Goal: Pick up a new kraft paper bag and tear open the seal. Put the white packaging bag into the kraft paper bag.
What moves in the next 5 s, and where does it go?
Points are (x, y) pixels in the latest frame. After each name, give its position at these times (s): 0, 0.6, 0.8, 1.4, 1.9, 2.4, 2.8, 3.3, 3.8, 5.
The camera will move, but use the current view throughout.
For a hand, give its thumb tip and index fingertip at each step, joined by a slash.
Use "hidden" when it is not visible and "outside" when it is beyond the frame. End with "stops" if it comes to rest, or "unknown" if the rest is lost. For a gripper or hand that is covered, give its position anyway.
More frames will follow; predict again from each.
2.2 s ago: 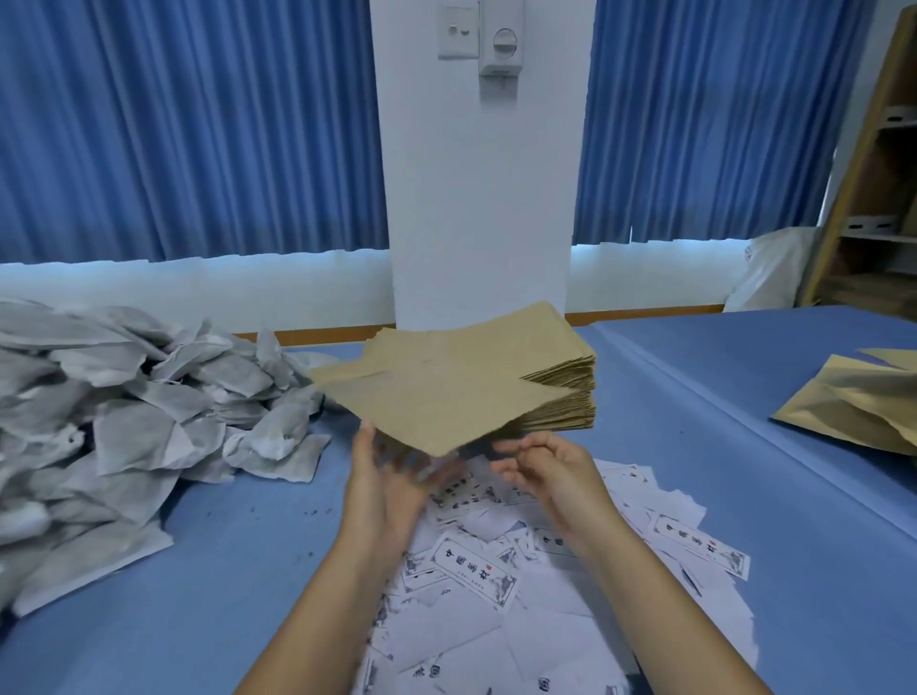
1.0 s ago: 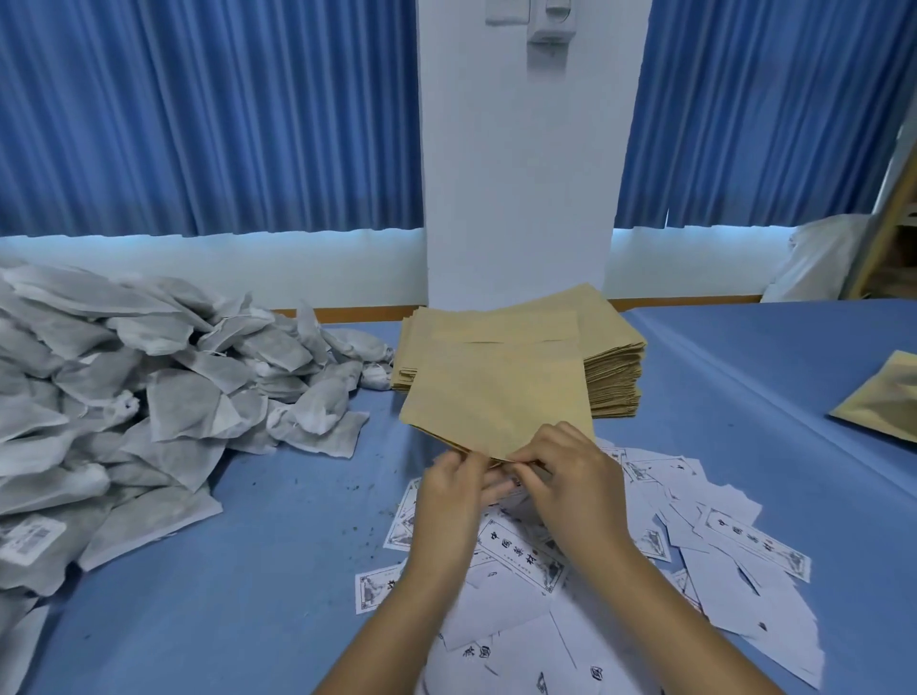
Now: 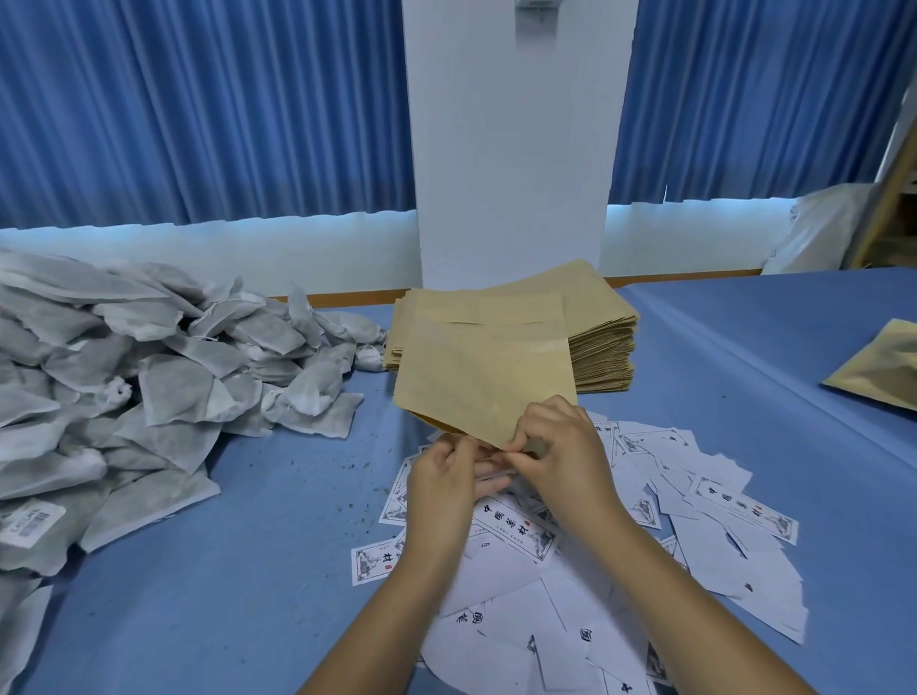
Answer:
kraft paper bag with window: (484, 367) (483, 368) (470, 371) (459, 350) (440, 350) (442, 324) (446, 339) (369, 379) (403, 255) (405, 310)
white sachet: (314, 384) (314, 384) (314, 384) (314, 384) (314, 384) (314, 384) (314, 384) (314, 384) (314, 384) (419, 374)
left hand: (474, 436)/(494, 441) (457, 447)/(475, 435) (446, 436)/(456, 431) (432, 442)/(442, 462) (429, 458)/(449, 441) (399, 453)/(419, 446) (444, 469)/(434, 519) unknown
right hand: (500, 456)/(516, 460) (482, 449)/(482, 453) (463, 428)/(455, 422) (458, 429)/(442, 434) (488, 400)/(475, 395) (478, 417)/(436, 360) (456, 431)/(420, 379) (449, 452)/(385, 394) (457, 308)/(421, 260) (431, 324)/(396, 302)

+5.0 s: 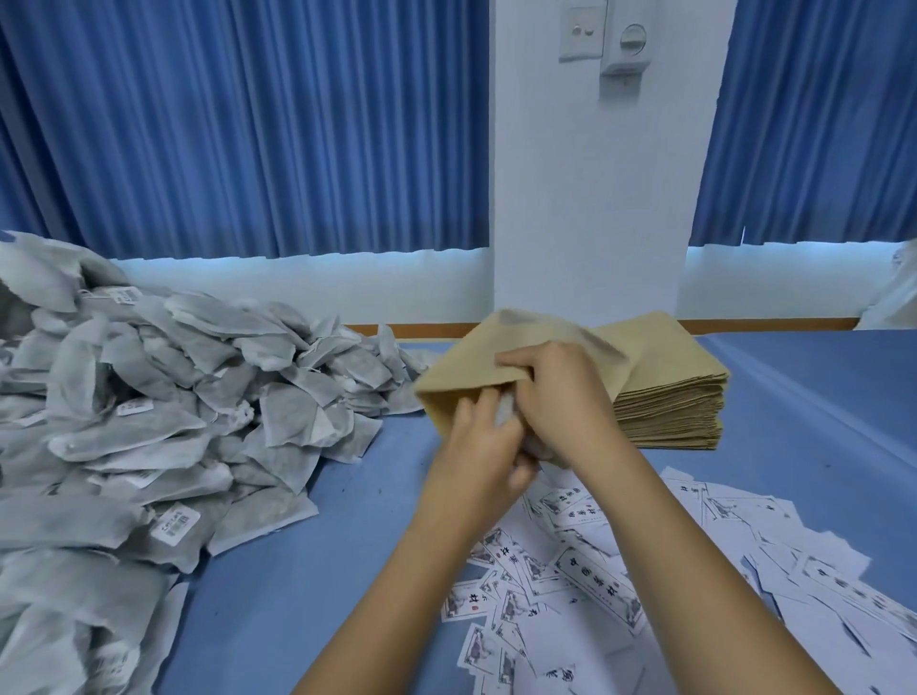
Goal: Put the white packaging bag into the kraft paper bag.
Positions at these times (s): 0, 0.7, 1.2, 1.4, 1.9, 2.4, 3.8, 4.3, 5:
kraft paper bag with window: (504, 361) (473, 455) (440, 501) (459, 492) (457, 507) (475, 508) (440, 548) (437, 512) (447, 421)
crumpled white sachets: (112, 662) (112, 662) (79, 689) outside (279, 626) (333, 581) hidden (429, 531) hidden
white sachet with barcode tag: (64, 522) (64, 522) (71, 551) (68, 536) (188, 570) (168, 590) outside stops
left hand: (519, 459)/(519, 423) (312, 526)/(307, 497) (135, 604)/(150, 597) (164, 623)/(154, 568) (340, 638)/(332, 596) (353, 607)/(304, 552) (485, 507)/(471, 481) (367, 520)/(409, 464) (416, 471)/(421, 410)
right hand: (529, 376)/(495, 352) (485, 412)/(466, 403) (472, 461)/(450, 442) (492, 463)/(467, 445) (493, 469)/(466, 453) (518, 478)/(478, 473) (453, 502)/(397, 521) (488, 445)/(411, 446) (547, 540)/(549, 561)

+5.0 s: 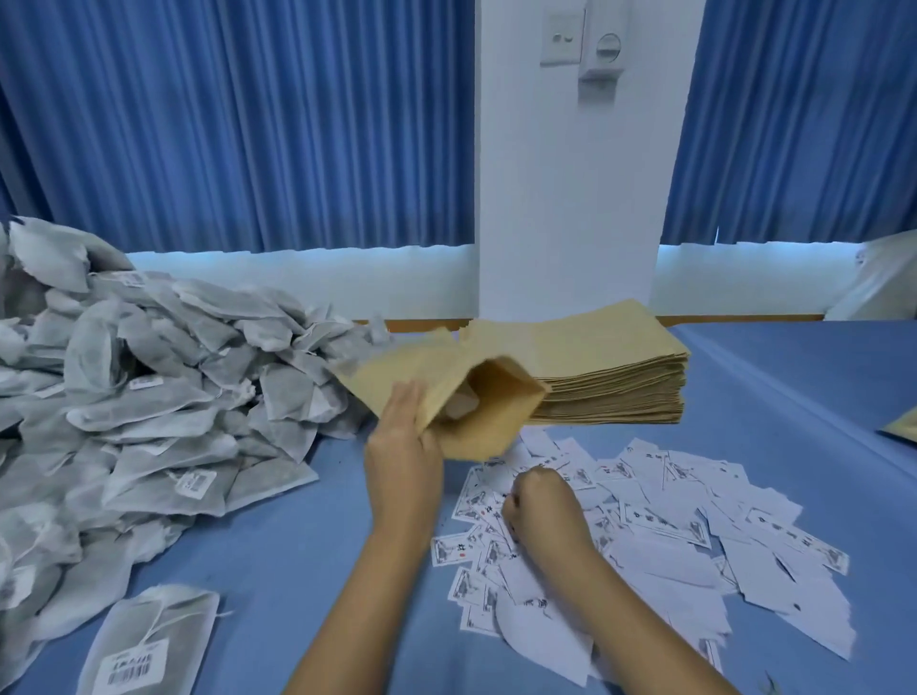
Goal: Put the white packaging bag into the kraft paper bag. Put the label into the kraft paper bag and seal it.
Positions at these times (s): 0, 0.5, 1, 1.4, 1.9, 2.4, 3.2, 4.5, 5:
kraft paper bag with window: (437, 390) (430, 406) (428, 407) (429, 409) (430, 415) (427, 414) (444, 420) (440, 439) (441, 438)
printed paper label: hidden (503, 432) (448, 438) (455, 435) (456, 455) (462, 437) hidden hidden hidden
left hand: (409, 433)/(414, 380) (414, 456)/(421, 403) (396, 465)/(422, 408) (393, 465)/(426, 426) (409, 443)/(368, 427) (420, 453)/(419, 447) (429, 493)/(425, 455) (455, 484)/(450, 473) (457, 484)/(458, 476)
right hand: (526, 498)/(527, 515) (528, 421)/(515, 427) (489, 449)/(478, 418) (495, 458)/(473, 448) (479, 478)/(478, 478) (449, 456)/(458, 459) (525, 419)/(493, 436) (504, 456)/(511, 470) (483, 471)/(486, 469)

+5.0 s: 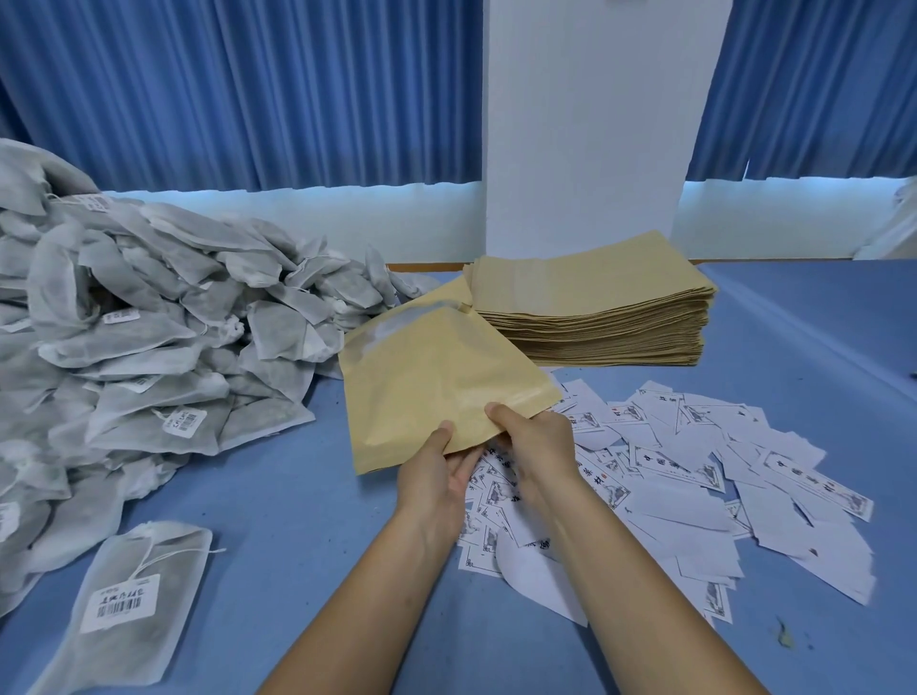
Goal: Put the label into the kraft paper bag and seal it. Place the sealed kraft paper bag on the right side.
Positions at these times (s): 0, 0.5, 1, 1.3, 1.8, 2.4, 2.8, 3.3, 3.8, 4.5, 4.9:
kraft paper bag with window: (441, 377) (442, 377) (445, 376) (446, 367) (450, 369) (452, 373) (450, 373) (437, 375) (392, 381) (746, 362) outside
left hand: (458, 425)/(459, 416) (458, 419)/(464, 416) (449, 418)/(438, 419) (414, 426)/(414, 421) (422, 424)/(425, 426) (428, 423)/(431, 426) (421, 424)/(419, 429) (409, 422)/(404, 427) (387, 403)/(377, 389) (661, 408)/(660, 396) outside
right hand: (485, 411)/(489, 409) (467, 417)/(475, 418) (458, 423)/(467, 427) (462, 417)/(467, 419) (452, 419)/(458, 413) (479, 404)/(484, 405) (516, 393)/(522, 392) (532, 395)/(541, 397) (483, 408)/(494, 405) (779, 461)/(762, 427) outside

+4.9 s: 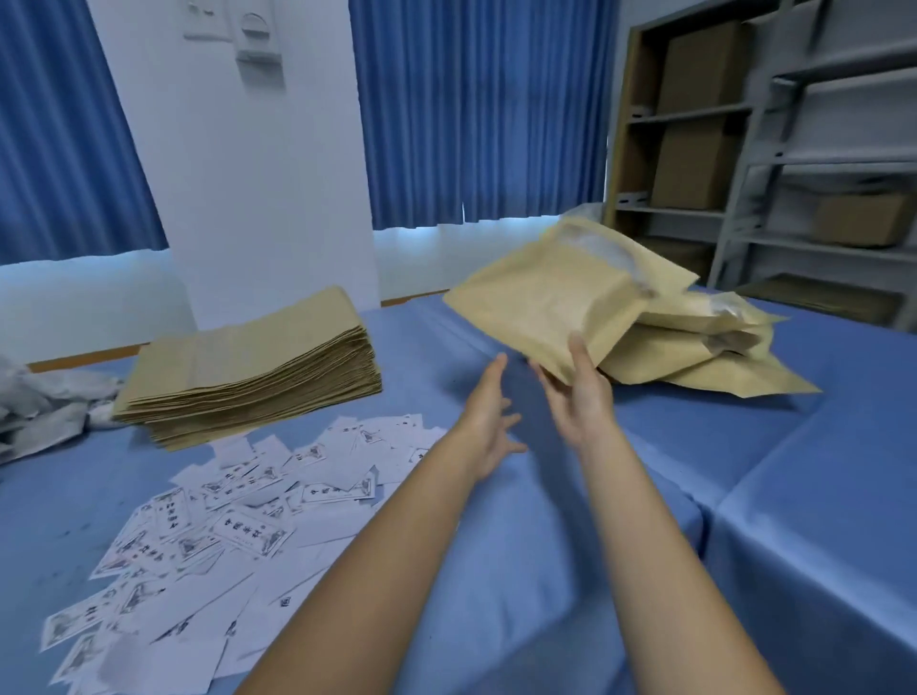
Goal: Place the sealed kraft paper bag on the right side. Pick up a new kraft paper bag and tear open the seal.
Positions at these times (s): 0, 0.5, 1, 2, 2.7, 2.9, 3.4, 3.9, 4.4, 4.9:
kraft paper bag with window: (566, 297) (476, 397) stops
kraft paper bag with window: (244, 348) (244, 348) (244, 348) (144, 499) (166, 427) (117, 403) (58, 451) (51, 460) (82, 455) (41, 434)
left hand: (505, 359)/(507, 379) (396, 429)/(396, 417) (188, 448)/(190, 434) outside/(18, 466) (106, 500)/(120, 490) (131, 496)/(133, 490) (129, 501)/(112, 513) (110, 498)/(102, 526) (134, 519)/(167, 461) outside/(45, 442)
right hand: (564, 338)/(558, 336) (363, 455)/(373, 418) (189, 482)/(170, 492) (315, 365)/(252, 396) (263, 412)/(253, 403) (162, 444)/(158, 443) (150, 491)/(124, 487) (144, 501)/(121, 510) (166, 494)/(151, 517) (211, 483)/(177, 471)

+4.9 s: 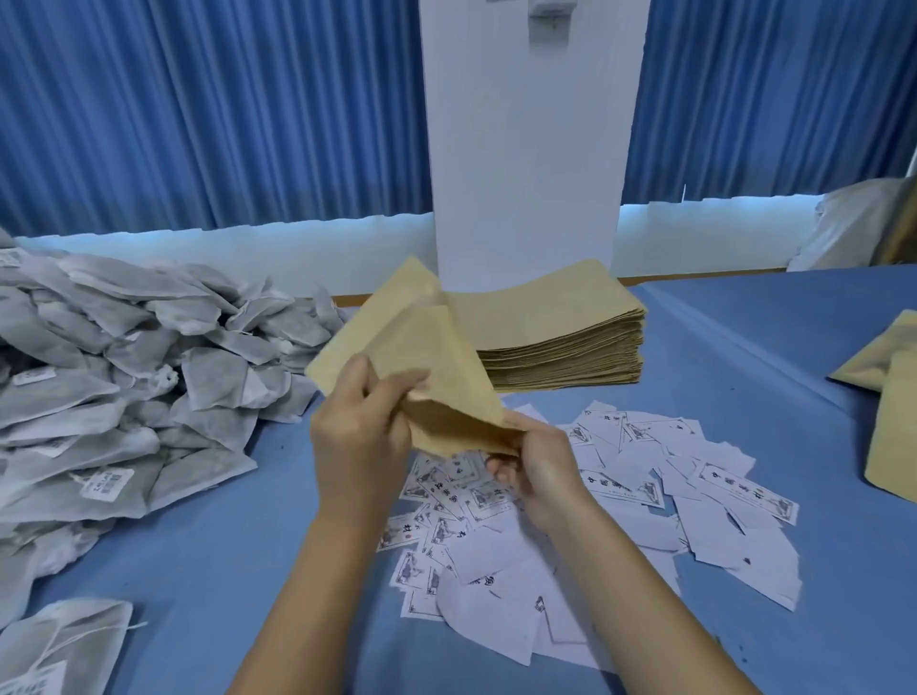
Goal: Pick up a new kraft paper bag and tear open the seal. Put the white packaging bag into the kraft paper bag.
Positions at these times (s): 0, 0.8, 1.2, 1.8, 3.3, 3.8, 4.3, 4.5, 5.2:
kraft paper bag with window: (415, 365) (540, 306) (539, 316) (538, 305) (511, 341) (466, 346) (422, 352) (445, 348) (445, 360)
bunch of white sachets: (367, 325) (367, 325) (374, 314) (372, 361) hidden (548, 390) (493, 378) (472, 373) (406, 357)
small white sachet: (347, 354) (347, 354) (347, 354) (313, 394) (283, 449) (283, 449) (283, 449) (283, 449) (316, 433)
left hand: (377, 404)/(416, 373) (389, 359)/(404, 305) (394, 351)/(395, 335) (408, 413)/(399, 375) (435, 423)/(392, 366) (554, 435)/(550, 378) (446, 360)/(441, 339) (480, 371)/(495, 352) (325, 436)/(322, 416)
right hand: (506, 442)/(483, 423) (547, 349)/(540, 347) (545, 362)/(532, 357) (545, 339)/(531, 337) (523, 385)/(519, 388) unknown

